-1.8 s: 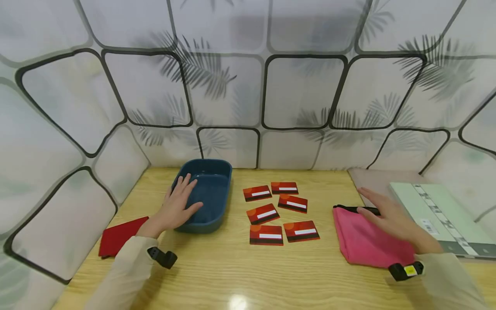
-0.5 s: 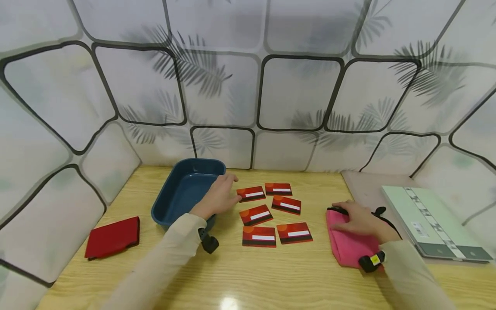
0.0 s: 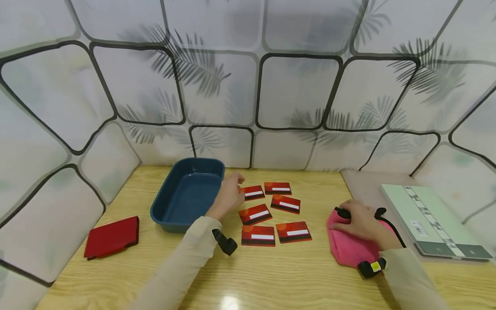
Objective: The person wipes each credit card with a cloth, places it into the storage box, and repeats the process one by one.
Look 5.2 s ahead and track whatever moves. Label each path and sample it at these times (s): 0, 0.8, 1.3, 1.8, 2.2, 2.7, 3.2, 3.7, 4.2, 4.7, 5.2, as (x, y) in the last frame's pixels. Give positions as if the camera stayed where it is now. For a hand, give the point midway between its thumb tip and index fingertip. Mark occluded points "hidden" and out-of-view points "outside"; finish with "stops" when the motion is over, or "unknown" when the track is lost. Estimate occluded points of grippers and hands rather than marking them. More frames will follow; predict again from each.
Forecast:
red credit card: (252, 193) (252, 193) (250, 193) (250, 193) (248, 191) (250, 190) (252, 187) (265, 190) (283, 193) (279, 189) (279, 190)
pink cloth with black trim: (357, 239) (358, 240) (359, 241) (359, 241) (356, 241) (359, 243) (362, 243) (344, 234) (313, 234) (302, 231) (297, 227)
left hand: (244, 186) (248, 194) (245, 193) (245, 194) (245, 194) (247, 192) (248, 186) (256, 184) (274, 188) (282, 197) (278, 195)
right hand: (333, 221) (333, 221) (332, 221) (333, 221) (339, 223) (345, 218) (351, 206) (334, 199) (295, 205) (282, 203) (286, 200)

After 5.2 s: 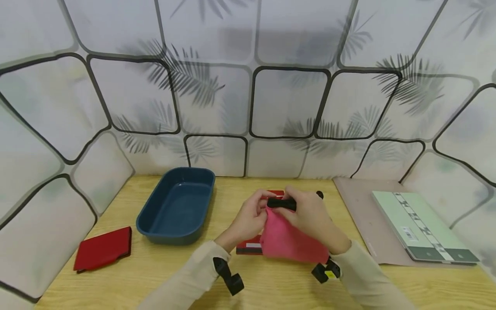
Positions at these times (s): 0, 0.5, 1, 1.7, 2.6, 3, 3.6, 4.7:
red credit card: (273, 197) (270, 206) (271, 208) (270, 199) (259, 204) (266, 205) (263, 205) (262, 200)
pink cloth with black trim: (291, 234) (302, 236) (322, 231) (291, 245) (285, 239) (301, 236) (318, 237) (289, 233)
left hand: (273, 203) (268, 204) (260, 205) (262, 200) (258, 204) (256, 203) (251, 203) (260, 200)
right hand: (280, 207) (290, 208) (310, 202) (273, 214) (276, 208) (292, 204) (307, 205) (280, 198)

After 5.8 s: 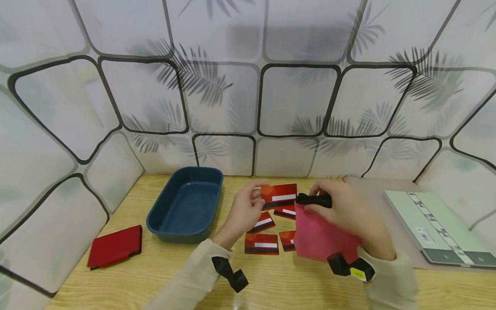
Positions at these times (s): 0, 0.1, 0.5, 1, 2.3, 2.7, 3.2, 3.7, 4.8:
pink cloth with black trim: (324, 234) (321, 234) (301, 236) (298, 231) (325, 219) (325, 217) (324, 216) (320, 220) (296, 232)
left hand: (267, 193) (268, 193) (275, 197) (276, 198) (269, 194) (265, 191) (262, 191) (256, 190) (270, 192)
right hand: (307, 204) (302, 205) (281, 206) (285, 200) (319, 185) (321, 183) (320, 180) (314, 182) (280, 203)

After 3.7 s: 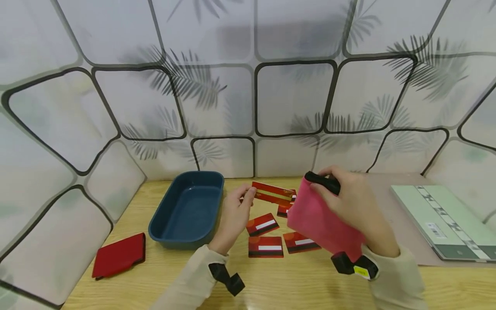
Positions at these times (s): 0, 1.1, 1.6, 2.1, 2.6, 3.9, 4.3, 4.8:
pink cloth with black trim: (322, 220) (298, 235) (296, 232) (296, 226) (304, 225) (302, 238) (296, 237) (300, 233)
left hand: (256, 192) (270, 194) (274, 200) (272, 196) (270, 192) (273, 195) (276, 197) (277, 195)
right hand: (315, 182) (281, 206) (279, 202) (286, 196) (296, 192) (287, 204) (283, 205) (290, 202)

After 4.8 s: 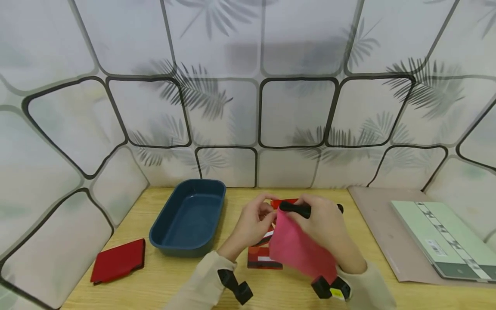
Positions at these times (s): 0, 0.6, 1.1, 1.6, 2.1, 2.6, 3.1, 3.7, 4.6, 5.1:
red credit card: (282, 202) (283, 209) (284, 207) (283, 208) (280, 205) (278, 205) (280, 213) (279, 211) (280, 208) (279, 213)
pink cloth with black trim: (300, 245) (319, 237) (338, 240) (315, 246) (300, 243) (300, 242) (313, 240) (339, 239) (304, 246) (309, 246)
left hand: (278, 206) (271, 207) (270, 205) (273, 208) (277, 213) (276, 212) (272, 210) (265, 209) (277, 212) (278, 215)
right hand: (291, 213) (310, 202) (325, 204) (296, 218) (284, 215) (288, 214) (303, 208) (324, 210) (286, 219) (293, 216)

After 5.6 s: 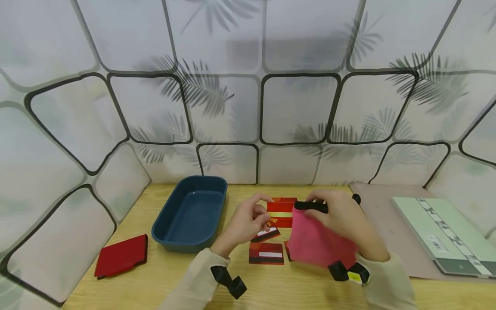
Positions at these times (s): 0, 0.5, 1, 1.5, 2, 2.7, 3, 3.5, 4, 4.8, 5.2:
red credit card: (281, 214) (284, 212) (283, 210) (249, 195) (200, 193) (208, 200) stops
pink cloth with black trim: (319, 239) (333, 235) (333, 233) (330, 232) (330, 230) (326, 231) (325, 231) (332, 230) (335, 229) (341, 228) (339, 224)
left hand: (271, 210) (268, 206) (267, 202) (235, 190) (189, 188) (199, 198) (199, 195) (211, 189) (252, 186) (273, 203) (274, 202)
right hand: (304, 210) (316, 205) (324, 200) (325, 197) (325, 195) (319, 195) (316, 195) (326, 192) (332, 191) (337, 190) (337, 186)

